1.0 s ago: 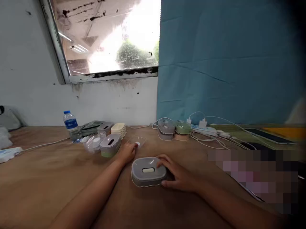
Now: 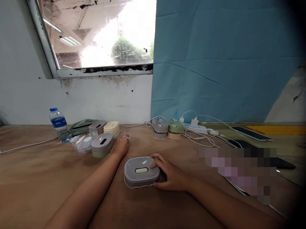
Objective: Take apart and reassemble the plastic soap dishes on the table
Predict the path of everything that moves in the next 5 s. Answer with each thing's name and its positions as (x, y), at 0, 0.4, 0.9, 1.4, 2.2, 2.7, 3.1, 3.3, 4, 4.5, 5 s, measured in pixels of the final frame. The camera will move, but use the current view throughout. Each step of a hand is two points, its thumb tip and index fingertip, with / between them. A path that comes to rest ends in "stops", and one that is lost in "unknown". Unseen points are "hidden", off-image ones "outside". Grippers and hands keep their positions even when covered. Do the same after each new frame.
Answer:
clear plastic soap dish lid: (124, 135) (121, 147) stops
gray slotted soap dish shell: (142, 172) (141, 172) (144, 169) (145, 167) (144, 159) (143, 155) (105, 132) (104, 136) (104, 138) (104, 138) (101, 139)
cream wavy-edged soap dish tray: (142, 170) (142, 170) (144, 168) (146, 169) (153, 166) (157, 161) (155, 164) (155, 164) (155, 165) (155, 163) (160, 160)
left hand: (127, 140)/(129, 137) (122, 154)/(125, 149) (137, 167)/(140, 159) (140, 180)/(140, 160) (141, 165)/(140, 157) (139, 176)/(140, 157) (106, 146)/(108, 137) (104, 147)/(106, 139) (102, 148)/(104, 141) (105, 147)/(105, 138) (148, 174)/(151, 168)
right hand: (157, 186)/(151, 169) (157, 186)/(151, 169) (156, 182)/(154, 159) (158, 178)/(157, 151) (164, 151)/(156, 149) (169, 147)/(160, 149) (166, 149)/(160, 151) (166, 150)/(160, 151) (166, 150)/(159, 152) (166, 150)/(160, 152) (170, 149)/(166, 150)

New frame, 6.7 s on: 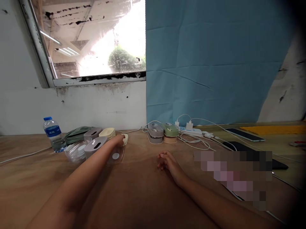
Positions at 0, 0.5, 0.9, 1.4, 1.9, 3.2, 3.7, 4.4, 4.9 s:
clear plastic soap dish lid: (155, 127) (155, 127) (153, 127) (149, 140) (143, 170) (149, 157) (115, 149) (115, 153) (115, 154)
gray slotted soap dish shell: (155, 132) (155, 132) (153, 131) (149, 146) (144, 179) (145, 187) stops
cream wavy-edged soap dish tray: hidden hidden hidden (149, 146) (144, 178) (144, 184) stops
left hand: (128, 140)/(127, 137) (137, 177)/(141, 172) (129, 167)/(133, 164) (129, 169)/(133, 162) (136, 188)/(137, 162) (134, 172)/(144, 169) (119, 156)/(123, 152) (118, 160)/(121, 155) (118, 159)/(121, 155)
right hand: (161, 154)/(160, 155) (155, 147)/(154, 138) (153, 136)/(157, 127) (155, 158)/(156, 146) (165, 197)/(156, 172) (162, 154)/(161, 152) (161, 164)/(165, 170) (162, 188)/(154, 166) (167, 209)/(149, 170)

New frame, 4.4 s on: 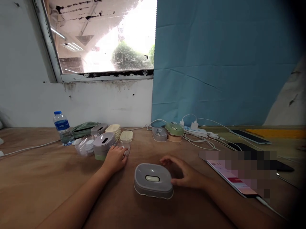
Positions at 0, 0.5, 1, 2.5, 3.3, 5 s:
gray slotted soap dish shell: (153, 180) (153, 180) (154, 177) (151, 160) (134, 152) (142, 157)
cream wavy-edged soap dish tray: (153, 179) (153, 179) (153, 177) (157, 176) (164, 149) (125, 133)
left hand: (125, 155)/(128, 151) (125, 155)/(128, 150) (142, 181)/(147, 158) (147, 165)/(146, 163) (120, 150)/(133, 156) (130, 161)/(138, 160)
right hand: (170, 182)/(162, 163) (176, 202)/(157, 166) (172, 196)/(158, 159) (171, 176)/(162, 149) (177, 150)/(171, 149) (126, 136)/(125, 136)

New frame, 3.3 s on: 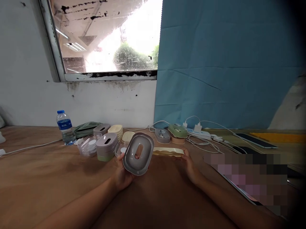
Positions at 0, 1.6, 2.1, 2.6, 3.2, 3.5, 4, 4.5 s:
gray slotted soap dish shell: (138, 154) (145, 159) (146, 161) (147, 155) (149, 149) (154, 152) (145, 139) (143, 134)
cream wavy-edged soap dish tray: (168, 152) (127, 134) stops
left hand: (124, 151)/(137, 158) (134, 164)/(142, 162) (133, 162)/(140, 160) unknown
right hand: (182, 153)/(175, 152) (128, 137)/(127, 137) (134, 140)/(129, 139) (136, 140)/(130, 139) (150, 127)/(146, 128) (159, 128)/(155, 129) (155, 141)/(152, 142) (164, 140)/(163, 132)

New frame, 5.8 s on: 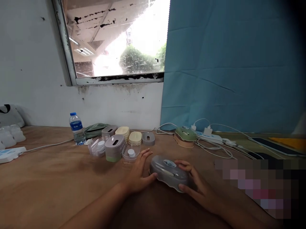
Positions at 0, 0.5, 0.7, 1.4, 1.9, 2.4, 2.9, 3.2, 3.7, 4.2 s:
gray slotted soap dish shell: (148, 138) (148, 138) (148, 138) (148, 138) (148, 138) (148, 138) (150, 140) (150, 150) stops
clear plastic soap dish lid: (169, 165) (167, 174) (165, 173) (159, 165) (167, 166) (141, 142) (133, 145) (134, 146) (133, 149) (132, 150)
gray slotted soap dish shell: (168, 174) (168, 187) (165, 194) (162, 201) (162, 205) stops
cream wavy-edged soap dish tray: hidden (167, 185) (164, 191) (162, 197) (161, 202) stops
left hand: (156, 177)/(154, 155) (158, 185)/(157, 166) (156, 176)/(155, 167) (145, 162)/(153, 168) (165, 189)/(166, 181) (143, 156)/(143, 155) (138, 152)/(137, 152) (138, 153)/(136, 153) (138, 153)/(137, 153) (138, 156)/(137, 153)
right hand: (181, 183)/(179, 169) (184, 200)/(176, 171) (186, 211)/(173, 165) (189, 218)/(178, 158) (178, 180)/(177, 153) (157, 152)/(155, 143) (149, 147)/(150, 142) (151, 160)/(151, 152) (147, 164)/(148, 155) (160, 158)/(155, 150)

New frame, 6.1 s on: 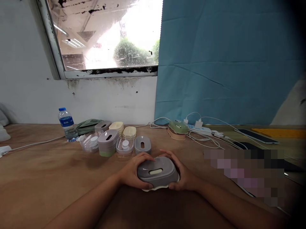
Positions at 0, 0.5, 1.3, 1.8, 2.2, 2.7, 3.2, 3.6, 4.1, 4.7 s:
gray slotted soap dish shell: (157, 173) (147, 158) (160, 173) (161, 175) (163, 172) (163, 171) (161, 171) (155, 148) (143, 142) (143, 143)
cream wavy-edged soap dish tray: (156, 172) (159, 183) (176, 139) (143, 123) (129, 127) (127, 129) (128, 128) stops
left hand: (152, 190)/(156, 162) (138, 157)/(147, 153) (161, 187)/(154, 177) (158, 197)/(157, 174) (153, 176)/(152, 174) (153, 174)/(152, 174) (153, 182)/(156, 180) (159, 164)/(158, 153) (151, 151)/(148, 146) (150, 151)/(148, 145)
right hand: (171, 188)/(162, 151) (178, 195)/(163, 149) (191, 139)/(179, 137) (146, 126)/(149, 125) (128, 131)/(132, 128) (127, 129)/(128, 128) (129, 126)/(130, 125) (149, 116)/(148, 118) (147, 134)/(145, 130) (146, 136)/(143, 133)

